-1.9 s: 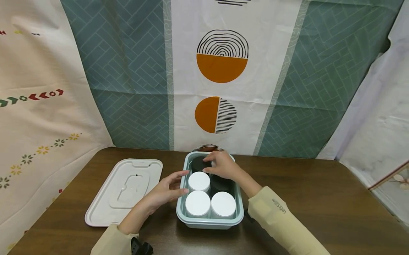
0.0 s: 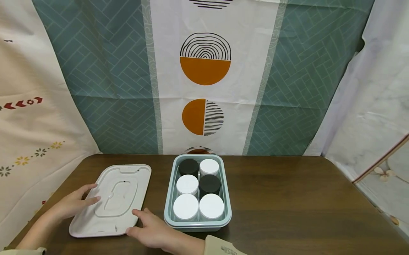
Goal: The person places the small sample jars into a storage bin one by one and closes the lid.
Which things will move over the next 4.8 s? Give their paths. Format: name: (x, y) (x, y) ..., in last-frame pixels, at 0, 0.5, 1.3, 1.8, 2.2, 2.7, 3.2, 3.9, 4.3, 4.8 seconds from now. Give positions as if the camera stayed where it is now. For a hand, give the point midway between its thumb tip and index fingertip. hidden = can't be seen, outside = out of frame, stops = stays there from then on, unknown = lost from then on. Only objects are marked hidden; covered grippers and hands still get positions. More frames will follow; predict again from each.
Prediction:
white plastic bin lid: (114, 199) (115, 200) (114, 190) (155, 177) (188, 168) (200, 161) (201, 138) (197, 158) (199, 166) (198, 175)
left hand: (95, 191) (89, 196) (82, 188) (125, 174) (157, 165) (167, 156) (163, 148) (162, 156) (166, 166) (169, 174)
right hand: (125, 221) (121, 230) (143, 203) (188, 175) (216, 164) (229, 155) (233, 148) (234, 152) (229, 156) (222, 167)

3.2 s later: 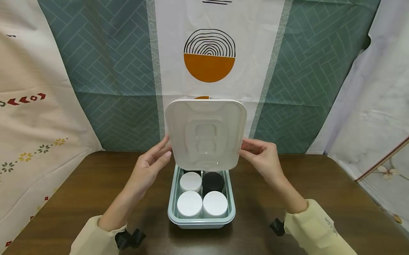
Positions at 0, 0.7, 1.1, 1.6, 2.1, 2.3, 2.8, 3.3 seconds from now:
white plastic bin lid: (205, 136) (201, 155) (203, 164) (201, 173) (202, 181) (201, 183) stops
left hand: (168, 145) (166, 154) (170, 164) (173, 172) (176, 179) (177, 180) stops
right hand: (237, 146) (238, 150) (233, 154) (226, 165) (225, 174) (224, 176) stops

